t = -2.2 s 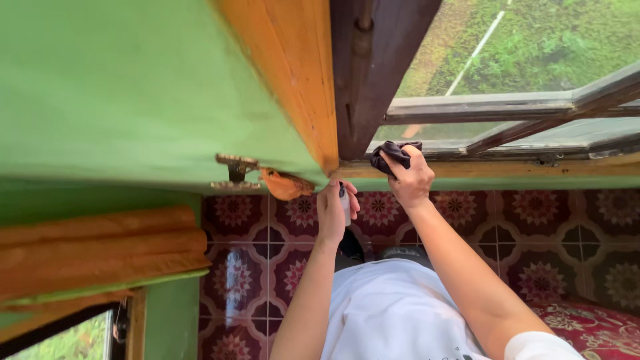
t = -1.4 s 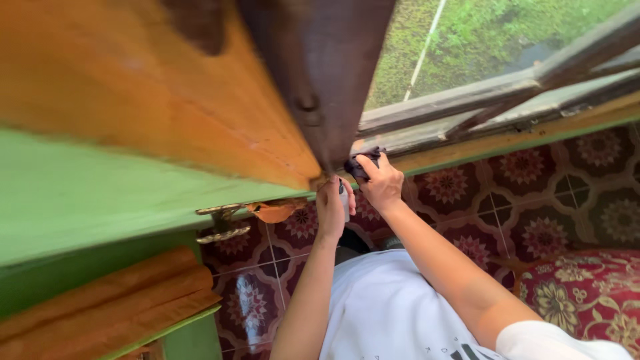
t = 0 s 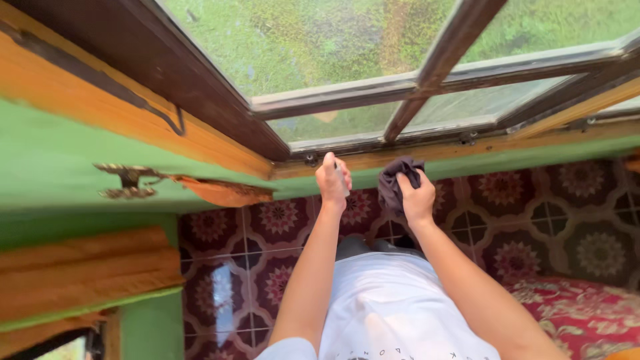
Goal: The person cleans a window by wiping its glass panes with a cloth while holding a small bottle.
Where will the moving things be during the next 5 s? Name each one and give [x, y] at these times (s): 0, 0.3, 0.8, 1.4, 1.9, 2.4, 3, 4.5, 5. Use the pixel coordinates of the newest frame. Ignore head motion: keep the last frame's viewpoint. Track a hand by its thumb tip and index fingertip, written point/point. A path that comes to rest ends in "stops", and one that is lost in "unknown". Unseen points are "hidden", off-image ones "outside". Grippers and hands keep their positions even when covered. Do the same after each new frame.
dark cleaning cloth: [399, 181] [435, 186] [413, 182] [352, 143] [359, 146] [350, 156] [350, 149] [354, 133] [352, 136]
small white spray bottle: [340, 177] [372, 171] [374, 168] [303, 181] [290, 176] [301, 175] [292, 178] [301, 182] [303, 182]
left hand: [328, 154]/[341, 170] [363, 148]/[376, 167] [368, 145]/[376, 165] [296, 159]/[307, 175] [284, 155]/[296, 172] [295, 152]/[306, 169] [286, 156]/[297, 173] [296, 159]/[307, 178] [299, 158]/[309, 176]
right hand: [400, 174]/[403, 171] [436, 179]/[438, 175] [413, 176]/[413, 169] [349, 140]/[356, 127] [357, 143]/[364, 130] [348, 177]/[346, 151] [349, 159]/[353, 135] [344, 145]/[364, 118] [347, 157]/[356, 123]

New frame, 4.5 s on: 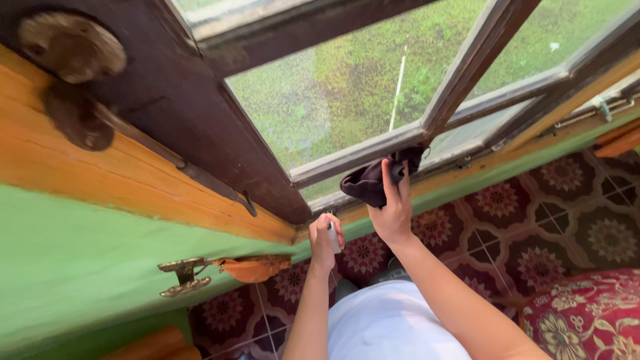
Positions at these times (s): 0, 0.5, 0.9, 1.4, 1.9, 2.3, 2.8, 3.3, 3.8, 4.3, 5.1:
dark cleaning cloth: [378, 178] [372, 181] [370, 190] [365, 196] [365, 197] [371, 186] [366, 180] [373, 178] [367, 182] [368, 184] [364, 201]
right hand: [368, 191]/[386, 162] [370, 200]/[376, 168] [367, 208]/[375, 173] [369, 219]/[364, 181] [370, 217]/[370, 179] [369, 204]/[389, 171] [364, 199]/[370, 170] [364, 190]/[381, 167] [360, 194]/[373, 167] [362, 198]/[384, 164] [368, 213]/[368, 181]

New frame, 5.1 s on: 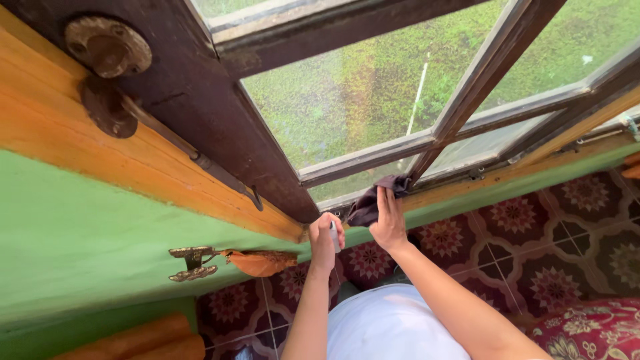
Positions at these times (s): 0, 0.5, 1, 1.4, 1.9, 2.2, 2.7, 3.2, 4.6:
dark cleaning cloth: [375, 201] [374, 205] [372, 200] [374, 189] [372, 191] [375, 187] [375, 182] [378, 180] [390, 283]
small white spray bottle: [335, 237] [338, 239] [336, 235] [339, 232] [339, 229] [332, 228] [329, 232] [338, 242] [359, 323]
left hand: [325, 213]/[338, 230] [333, 217]/[341, 233] [330, 213]/[339, 230] [334, 212]/[342, 228] [331, 208]/[342, 222] [322, 209]/[334, 222] [320, 212]/[332, 226] [329, 222]/[341, 236] [351, 303]/[354, 288]
right hand: [378, 214]/[381, 181] [376, 220]/[379, 188] [373, 216]/[376, 185] [369, 200]/[378, 178] [374, 204]/[380, 174] [378, 200]/[384, 170] [374, 199]/[385, 170] [370, 193]/[378, 165] [421, 259]/[412, 238]

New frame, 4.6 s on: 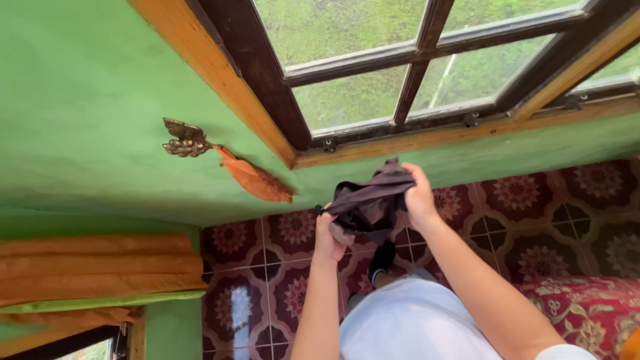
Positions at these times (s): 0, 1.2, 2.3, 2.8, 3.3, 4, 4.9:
dark cleaning cloth: [371, 201] [380, 217] [381, 173] [427, 145] [442, 149] [410, 130] [327, 109]
small white spray bottle: [337, 230] [340, 254] [339, 207] [373, 151] [358, 147] [364, 101] [289, 136]
left hand: [332, 211]/[337, 201] [348, 239]/[336, 221] [325, 181]/[347, 192] [367, 124]/[375, 149] [347, 122]/[359, 141] [364, 83]/[368, 110] [267, 118]/[300, 139]
right hand: [405, 185]/[399, 164] [397, 209]/[389, 208] [387, 175]/[395, 159] [430, 145]/[436, 132] [445, 149]/[450, 136] [416, 131]/[421, 120] [326, 106]/[329, 98]

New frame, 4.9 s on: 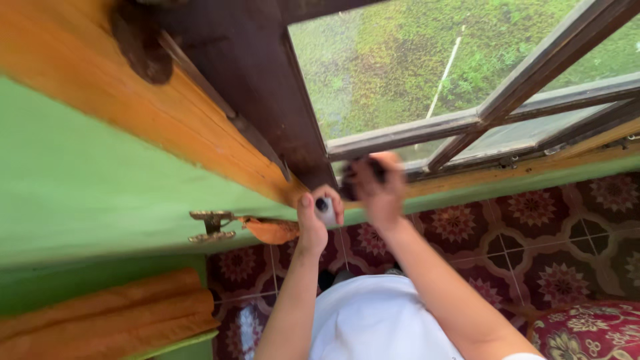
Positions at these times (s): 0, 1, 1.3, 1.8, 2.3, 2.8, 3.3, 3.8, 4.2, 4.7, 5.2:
dark cleaning cloth: [364, 175] [359, 172] [411, 164] [359, 177] [405, 164] [425, 157] [416, 161] [424, 166] [418, 171] [403, 185] [412, 173]
small white spray bottle: [325, 211] [311, 224] [314, 223] [334, 227] [322, 226] [323, 225] [327, 224] [350, 219] [347, 222] [368, 225] [383, 220]
left hand: [301, 196]/[334, 210] [289, 209]/[320, 224] [295, 206]/[324, 224] [319, 209]/[344, 228] [305, 207]/[332, 225] [303, 208]/[331, 226] [306, 206]/[336, 224] [336, 199]/[359, 221] [324, 203]/[355, 224] [364, 191]/[384, 197] [366, 184]/[394, 177]
right hand: [363, 172]/[365, 162] [348, 173]/[341, 163] [396, 155]/[417, 144] [345, 187]/[343, 164] [394, 158]/[400, 143] [415, 150]/[447, 133] [400, 159]/[437, 139] [414, 161]/[447, 142] [413, 164]/[441, 141] [416, 169]/[435, 150] [400, 185]/[423, 156]

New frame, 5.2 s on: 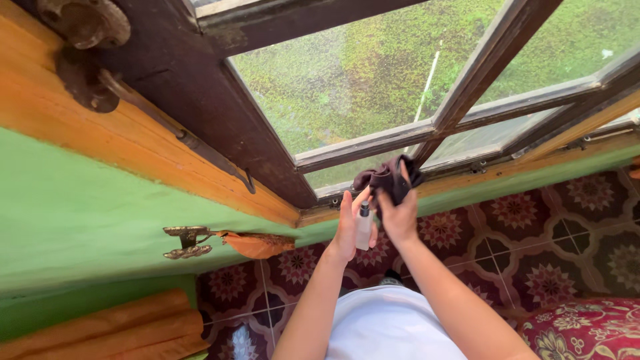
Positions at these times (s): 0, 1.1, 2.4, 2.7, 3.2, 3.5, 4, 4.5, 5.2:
dark cleaning cloth: [389, 179] [408, 159] [367, 174] [345, 177] [334, 189] [346, 194] [332, 199] [404, 186] [389, 181]
small white spray bottle: [363, 227] [322, 235] [304, 246] [301, 244] [290, 251] [289, 249] [293, 250] [318, 245] [337, 246]
left hand: [343, 192]/[371, 184] [304, 207]/[341, 213] [287, 221]/[325, 225] [285, 220]/[321, 226] [277, 225]/[310, 233] [274, 226]/[308, 232] [280, 226]/[313, 234] [305, 219]/[336, 228] [322, 219]/[353, 227]
right hand: [378, 191]/[399, 162] [400, 163]/[423, 143] [359, 181]/[367, 156] [330, 183]/[330, 166] [332, 195]/[325, 183] [346, 205]/[344, 188] [328, 207]/[329, 191] [402, 181]/[413, 171] [398, 174]/[398, 172]

